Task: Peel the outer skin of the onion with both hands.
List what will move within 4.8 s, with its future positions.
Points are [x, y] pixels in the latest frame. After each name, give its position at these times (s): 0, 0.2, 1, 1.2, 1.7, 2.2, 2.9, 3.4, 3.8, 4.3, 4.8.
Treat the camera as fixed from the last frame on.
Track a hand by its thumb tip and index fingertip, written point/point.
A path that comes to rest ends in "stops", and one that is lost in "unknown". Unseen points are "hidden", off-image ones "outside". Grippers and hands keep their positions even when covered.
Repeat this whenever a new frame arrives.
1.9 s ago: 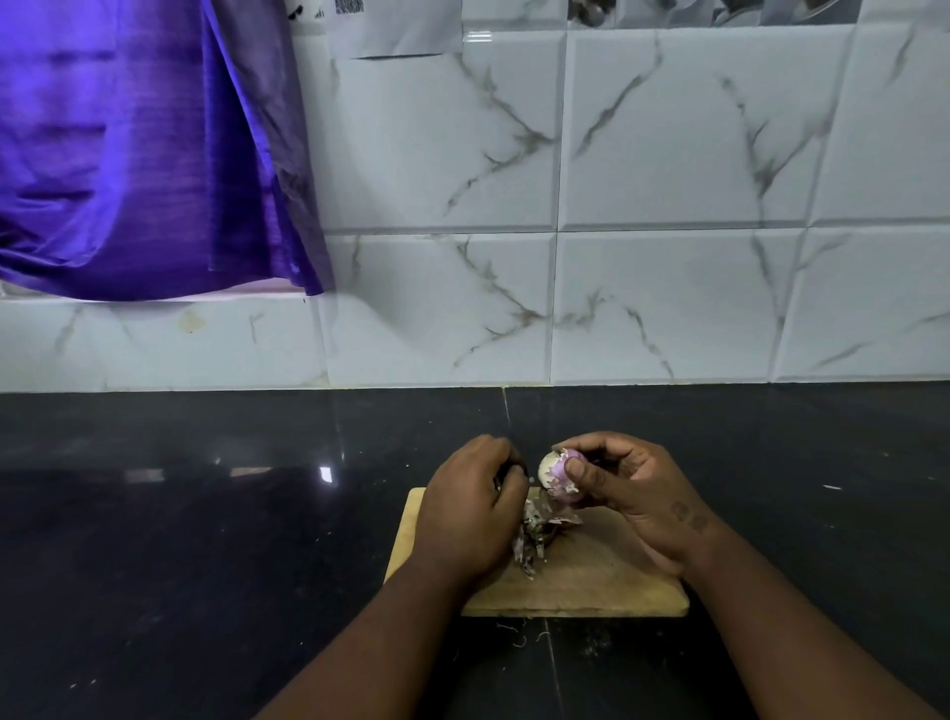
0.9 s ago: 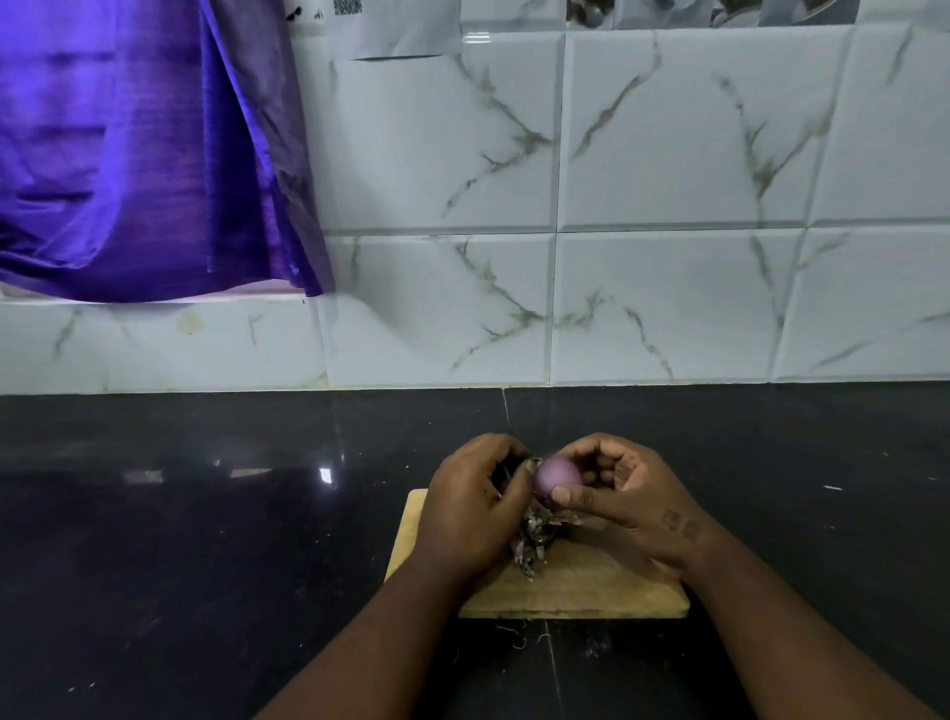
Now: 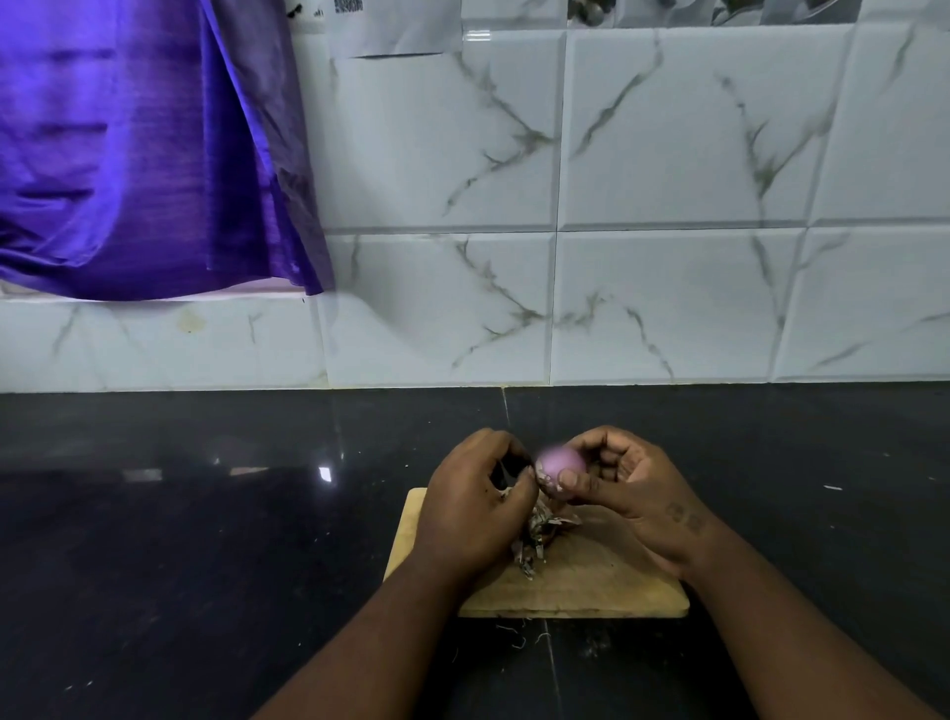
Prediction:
small purple onion: [560, 471] [562, 467] [563, 467] [561, 469] [562, 460] [561, 464] [560, 465] [566, 464] [562, 464] [563, 468] [578, 446]
left hand: [531, 472]/[526, 474] [536, 469]/[530, 470] [538, 474]/[535, 466] [535, 476]/[533, 473] [541, 467]/[536, 471] [536, 464]/[529, 481] [513, 461]/[512, 471] [546, 473]/[539, 454] [546, 474]/[542, 461] [542, 472]/[536, 461] [551, 483]/[555, 480]
right hand: [562, 483]/[563, 457] [561, 478]/[566, 453] [559, 480]/[568, 453] [557, 484]/[564, 456] [565, 475]/[567, 450] [563, 477]/[564, 452] [563, 473]/[562, 449] [569, 463]/[565, 456] [576, 449]/[567, 451] [562, 470]/[555, 451] [571, 450]/[583, 429]

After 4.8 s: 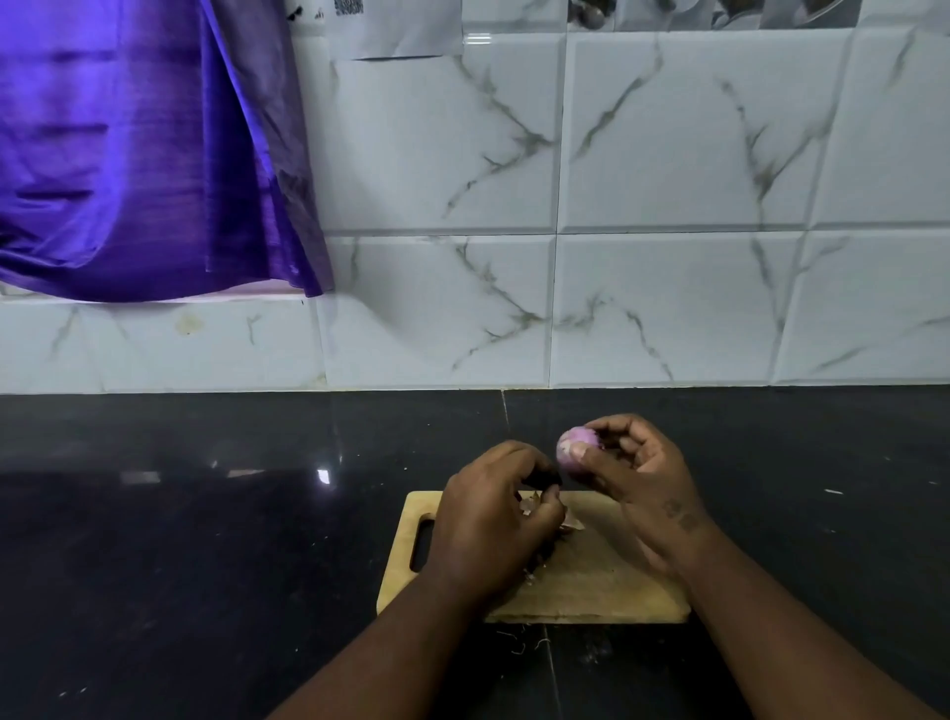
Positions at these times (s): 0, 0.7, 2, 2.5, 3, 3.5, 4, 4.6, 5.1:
small purple onion: [577, 450] [559, 461] [555, 464] [555, 464] [558, 464] [557, 467] [556, 473] [561, 467] [553, 473]
left hand: [551, 487]/[555, 484] [534, 470]/[538, 463] [532, 469]/[533, 458] [532, 472]/[527, 466] [504, 453]/[505, 459] [533, 475]/[531, 470] [527, 477]/[526, 477] [533, 475]/[538, 470] [533, 480]/[529, 480]
right hand: [571, 454]/[583, 432] [543, 504]/[564, 443] [552, 493]/[554, 437] [555, 492]/[551, 436] [565, 493]/[559, 437] [553, 495]/[551, 442] [556, 506]/[549, 452] [556, 497]/[555, 443] [549, 509]/[548, 450]

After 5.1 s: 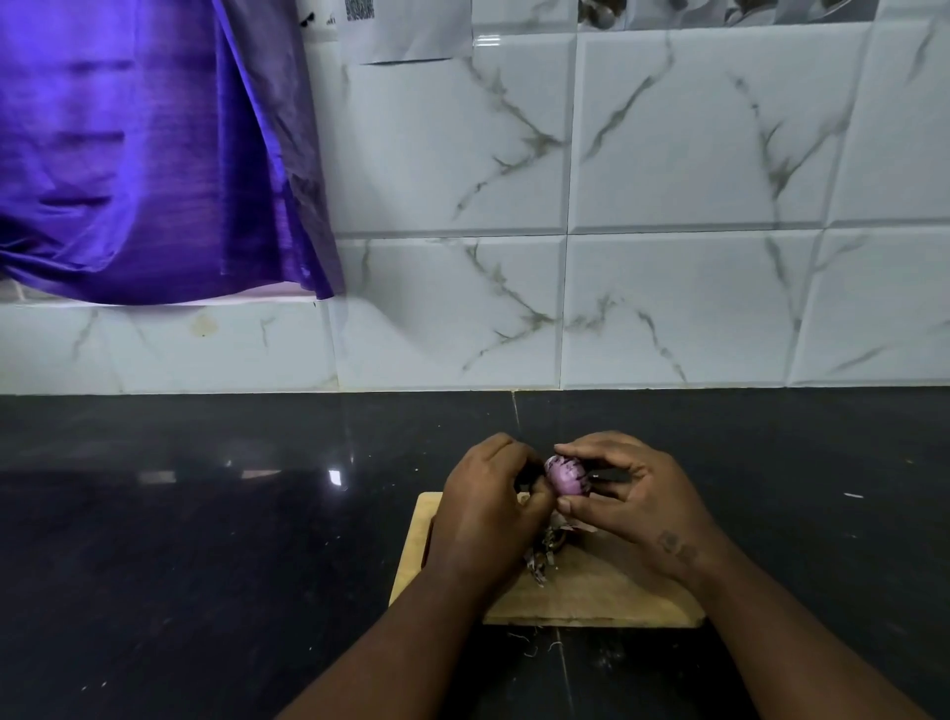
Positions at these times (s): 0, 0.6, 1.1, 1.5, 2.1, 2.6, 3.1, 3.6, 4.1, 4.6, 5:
small purple onion: [566, 475] [571, 464] [565, 469] [566, 472] [572, 469] [567, 471] [572, 470] [569, 478] [573, 473] [573, 485] [577, 490]
left hand: [545, 482]/[541, 482] [543, 472]/[549, 462] [540, 477]/[538, 473] [532, 469]/[543, 465] [545, 465]/[545, 457] [545, 468]/[546, 465] [532, 462]/[541, 456] [544, 471]/[542, 464] [543, 464]/[544, 448] [541, 484]/[553, 458] [557, 486]/[559, 464]
right hand: [562, 512]/[560, 452] [568, 491]/[570, 438] [563, 496]/[562, 445] [574, 490]/[567, 442] [575, 491]/[569, 439] [569, 496]/[564, 443] [576, 490]/[569, 439] [570, 500]/[566, 449] [574, 490]/[568, 442] [581, 488]/[567, 452] [584, 490]/[566, 458]

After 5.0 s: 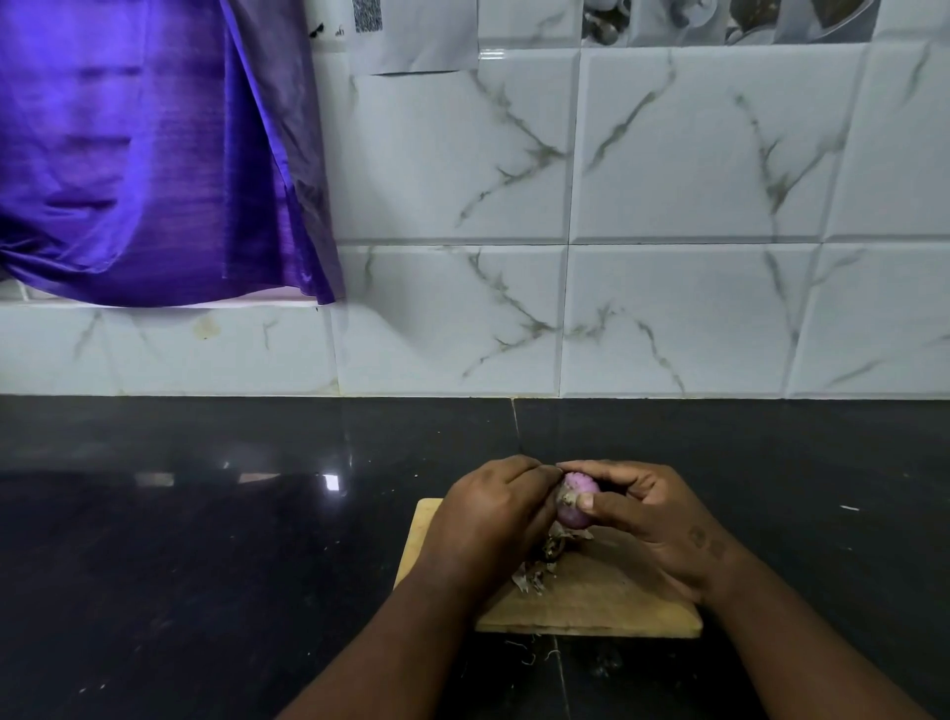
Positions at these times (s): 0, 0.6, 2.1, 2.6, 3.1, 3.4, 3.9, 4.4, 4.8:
small purple onion: [576, 499] [578, 489] [574, 489] [570, 497] [575, 482] [582, 479] [574, 474] stops
left hand: [556, 494]/[558, 472] [550, 478]/[554, 460] [544, 470]/[547, 455] [538, 481]/[540, 469] [542, 478]/[551, 460] [552, 477]/[556, 460] [546, 477]/[545, 472] [538, 478]/[544, 485] [551, 472]/[547, 478]
right hand: [583, 498]/[565, 466] [586, 494]/[568, 456] [583, 497]/[568, 457] [572, 508]/[561, 460] [579, 493]/[570, 448] [589, 478]/[571, 448] [579, 499]/[570, 447] stops

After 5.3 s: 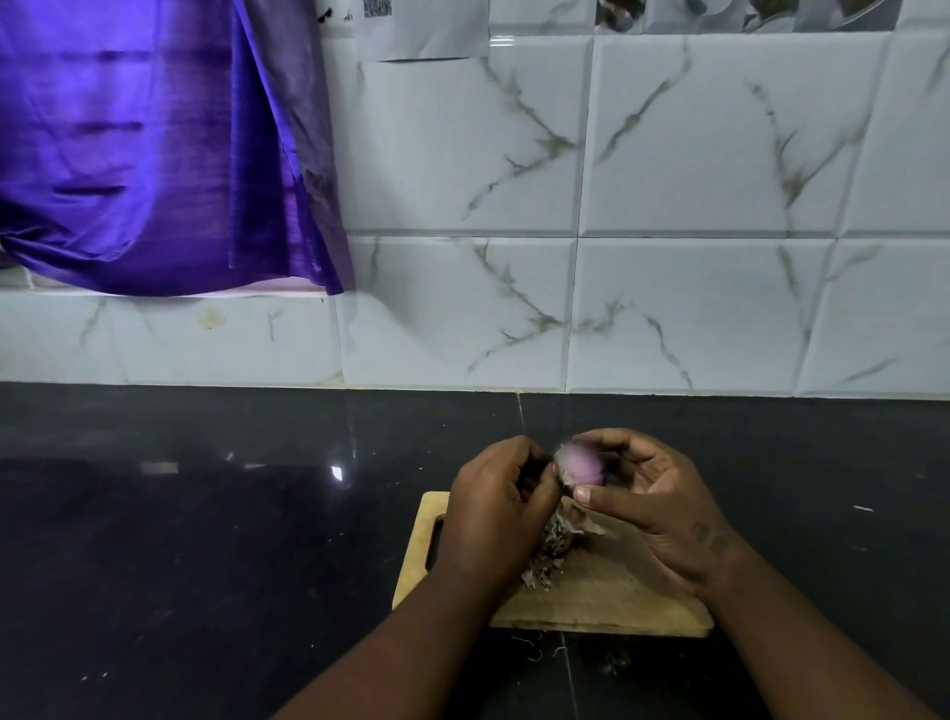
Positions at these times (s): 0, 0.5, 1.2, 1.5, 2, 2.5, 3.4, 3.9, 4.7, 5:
small purple onion: [579, 468] [579, 471] [583, 477] stops
left hand: [552, 468]/[551, 471] [534, 464]/[538, 470] [553, 466]/[560, 446] [551, 470]/[556, 454] [546, 463]/[560, 463] [554, 473]/[566, 453] [553, 467]/[565, 468] stops
right hand: [579, 501]/[578, 442] [584, 498]/[581, 443] [590, 489]/[579, 445] [586, 492]/[575, 447] [588, 490]/[575, 447] [590, 499]/[574, 454] stops

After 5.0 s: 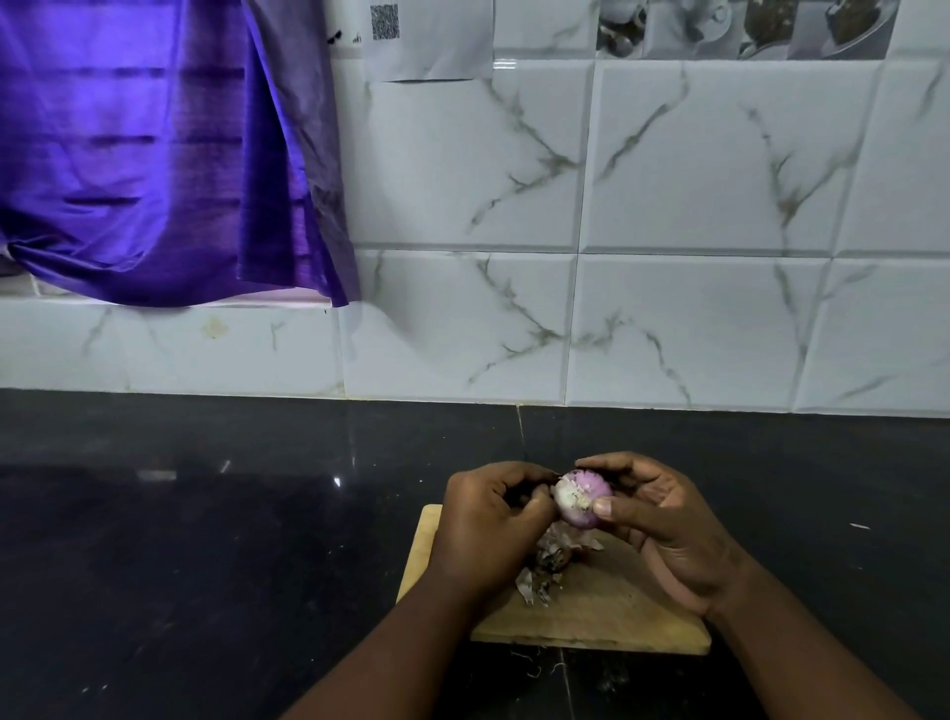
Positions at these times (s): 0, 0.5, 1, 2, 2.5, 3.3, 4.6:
left hand: [540, 491]/[560, 478] [548, 484]/[564, 469] [552, 490]/[560, 474] [557, 478]/[552, 515] [550, 492]/[540, 515] [552, 490]/[553, 494] [533, 503]/[557, 498]
right hand: [593, 515]/[577, 468] [598, 509]/[582, 469] [596, 521]/[575, 480] [596, 512]/[580, 469] [590, 527]/[574, 475] [614, 507]/[583, 459] [607, 511]/[582, 458]

